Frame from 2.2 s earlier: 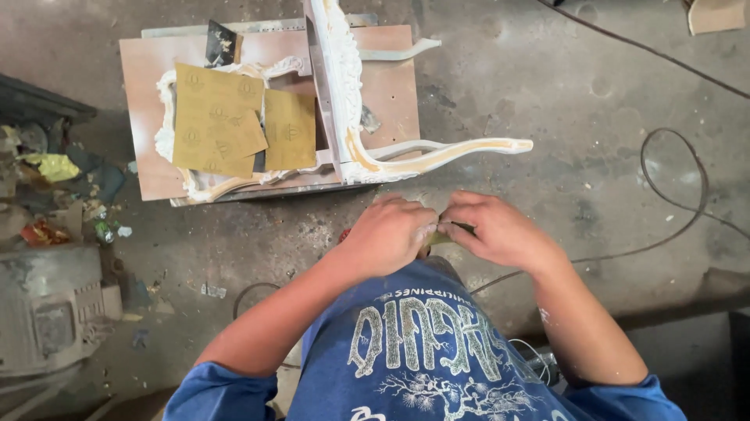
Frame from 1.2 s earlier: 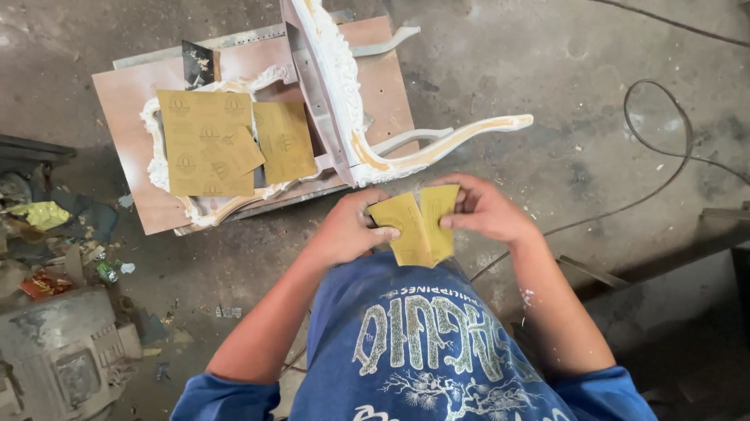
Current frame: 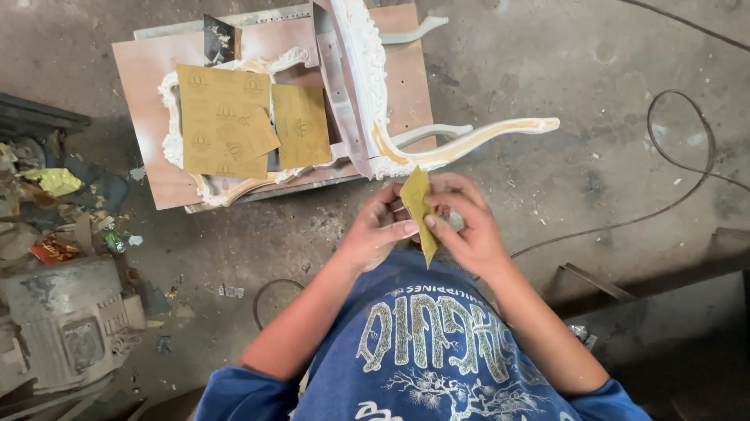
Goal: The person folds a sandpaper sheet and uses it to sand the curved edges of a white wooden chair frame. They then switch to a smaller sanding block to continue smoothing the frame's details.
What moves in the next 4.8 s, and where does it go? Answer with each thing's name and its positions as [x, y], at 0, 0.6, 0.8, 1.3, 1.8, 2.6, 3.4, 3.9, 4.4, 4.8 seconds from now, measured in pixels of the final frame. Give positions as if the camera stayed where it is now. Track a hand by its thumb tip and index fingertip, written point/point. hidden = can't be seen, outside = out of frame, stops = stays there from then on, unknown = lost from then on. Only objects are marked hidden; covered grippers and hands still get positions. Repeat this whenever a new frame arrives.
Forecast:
sandpaper piece, yellow back and black grit: [420, 213] [428, 220] [435, 219] [486, 177] [553, 164] [554, 176] [496, 198] [465, 217] [454, 218] [456, 215]
left hand: [419, 227]/[419, 195] [415, 214]/[446, 193] [419, 215]/[450, 186] [505, 205]/[479, 145] [592, 185]/[532, 134] [536, 159]/[529, 151] [460, 186]/[464, 198] [443, 201]/[457, 222] [447, 214]/[456, 240] [457, 217]/[456, 246]
right hand: [424, 218]/[423, 201] [416, 270]/[439, 221] [422, 269]/[443, 216] [507, 197]/[483, 151] [545, 159]/[529, 149] [529, 150]/[542, 164] [467, 171]/[487, 186] [444, 189]/[461, 208] [438, 190]/[448, 206] [445, 185]/[454, 201]

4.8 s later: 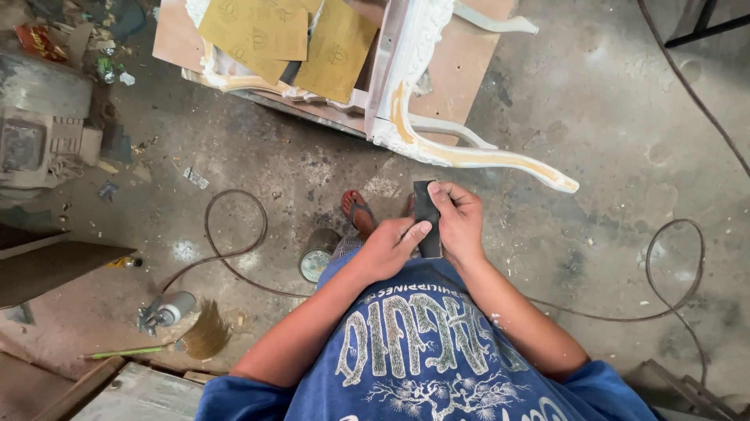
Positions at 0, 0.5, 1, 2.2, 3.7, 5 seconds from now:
sandpaper piece, yellow back and black grit: [427, 218] [444, 208] [465, 203] [493, 193] [517, 223] [506, 219]
left hand: [426, 220]/[410, 247] [442, 227]/[421, 254] [448, 239]/[431, 235] [481, 192]/[466, 178] [522, 226]/[520, 221] [503, 209]/[501, 203]
right hand: [432, 183]/[432, 203] [450, 176]/[448, 191] [444, 196]/[445, 189] [507, 206]/[512, 191] [533, 232]/[521, 223] [517, 223]/[515, 221]

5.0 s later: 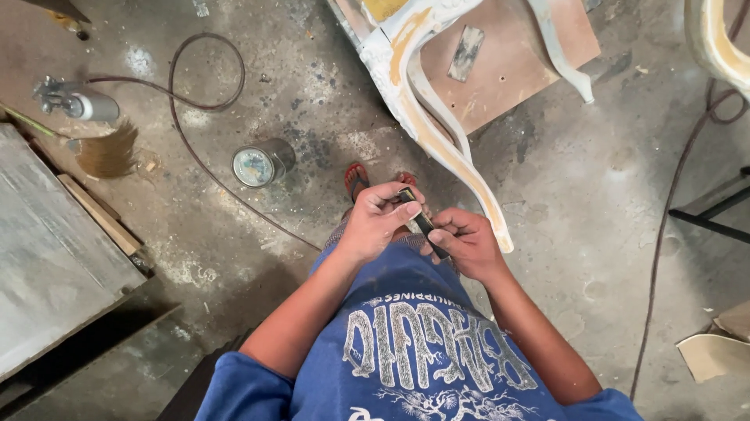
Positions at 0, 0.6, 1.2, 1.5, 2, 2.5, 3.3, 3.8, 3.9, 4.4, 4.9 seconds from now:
sandpaper piece, yellow back and black grit: [422, 222] [430, 202] [435, 145] [425, 142] [413, 122] [426, 144] [417, 119] [428, 138] [417, 119] [422, 137] [405, 114]
left hand: [424, 208]/[427, 203] [421, 190]/[428, 178] [376, 118]/[399, 66] [405, 32]/[405, 17] [427, 23]/[413, 24] [427, 17]/[414, 2] [422, 12]/[410, 4] [423, 12]/outside [424, 14]/outside [421, 10]/[412, 1] [421, 9]/outside
right hand: [429, 234]/[430, 233] [423, 206]/[427, 195] [429, 150]/[426, 129] [416, 145]/[419, 127] [408, 122]/[414, 103] [422, 142]/[425, 127] [406, 123]/[405, 110] [417, 142]/[415, 128] [406, 123]/[405, 110] [419, 136]/[424, 118] [402, 108]/[401, 96]

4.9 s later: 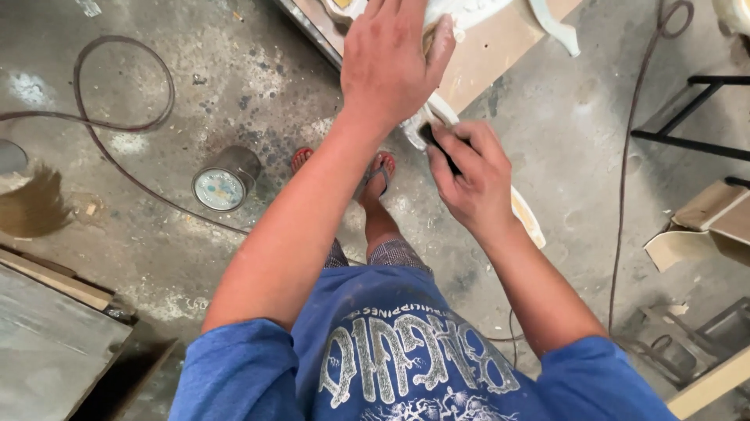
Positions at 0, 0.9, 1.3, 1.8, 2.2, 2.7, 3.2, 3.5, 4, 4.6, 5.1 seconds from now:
sandpaper piece, yellow back and black grit: [441, 149] [442, 149] [473, 179] [442, 146] [453, 155] [463, 170] [456, 158] [452, 152] [459, 156] [507, 199] [541, 217]
left hand: [446, 19]/outside [445, 21]/outside [446, 18]/outside [445, 17]/[424, 10] [447, 17]/[426, 9] [445, 18]/[427, 1] [445, 16]/outside [445, 18]/[423, 12] [445, 19]/[420, 26] [439, 72]/[440, 51] [499, 243]/[488, 188]
right hand: [435, 142]/[433, 128] [434, 144]/[434, 126] [464, 178]/[472, 160] [436, 149]/[436, 132] [448, 163]/[449, 147] [453, 168]/[458, 152] [450, 161]/[448, 148] [445, 159]/[445, 143] [444, 158]/[444, 143] [500, 194]/[507, 177] [554, 231]/[581, 210]

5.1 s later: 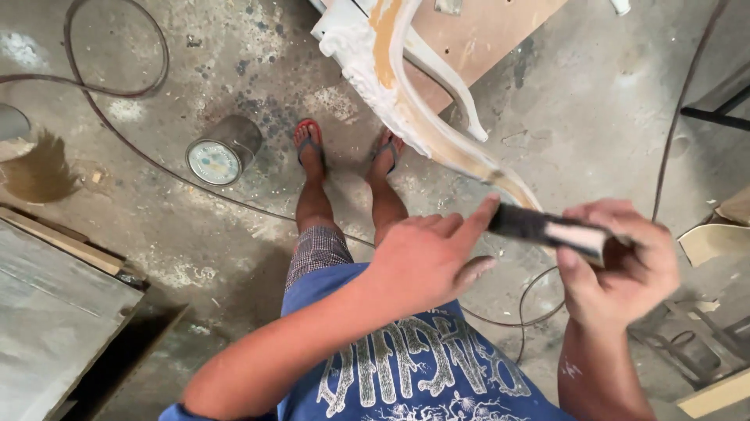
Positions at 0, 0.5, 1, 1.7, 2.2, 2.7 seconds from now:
sandpaper piece, yellow back and black grit: [548, 232] [471, 268] [464, 218] [474, 205] [465, 166] [461, 168]
left hand: [493, 260]/[485, 191] [446, 254]/[449, 251] [454, 224]/[449, 188] [480, 196]/[467, 159] [390, 44]/[369, 19] outside
right hand: [564, 251]/[601, 227] [461, 289]/[459, 270] [457, 226]/[466, 205] [473, 192]/[472, 175] [463, 166]/[471, 155] [450, 166]/[456, 146]

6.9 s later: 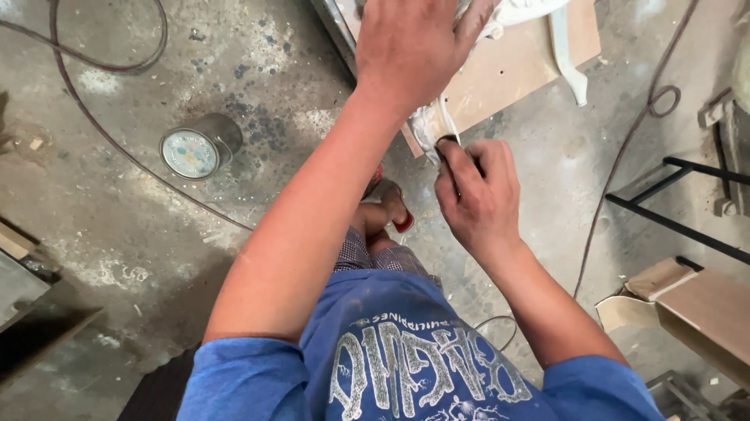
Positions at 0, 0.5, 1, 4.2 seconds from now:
sandpaper piece, yellow back and black grit: [451, 150] [454, 153] [468, 173] [464, 168]
right hand: [450, 162]/[445, 146] [452, 166]/[448, 147] [456, 176]/[453, 155] [451, 171]/[452, 153]

